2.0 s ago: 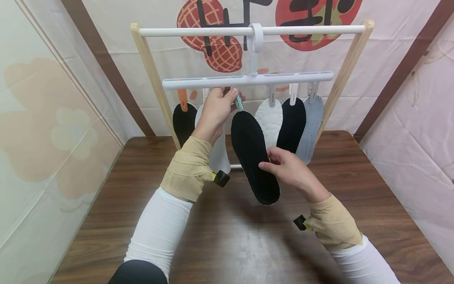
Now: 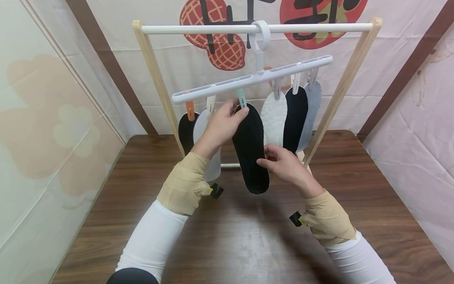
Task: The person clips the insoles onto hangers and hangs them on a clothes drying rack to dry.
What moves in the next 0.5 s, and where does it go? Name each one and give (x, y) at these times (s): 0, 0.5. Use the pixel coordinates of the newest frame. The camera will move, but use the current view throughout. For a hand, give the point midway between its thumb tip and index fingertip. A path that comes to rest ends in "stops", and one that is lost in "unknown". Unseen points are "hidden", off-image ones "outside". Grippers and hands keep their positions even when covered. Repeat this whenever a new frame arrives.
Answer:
left hand: (235, 103) (233, 130)

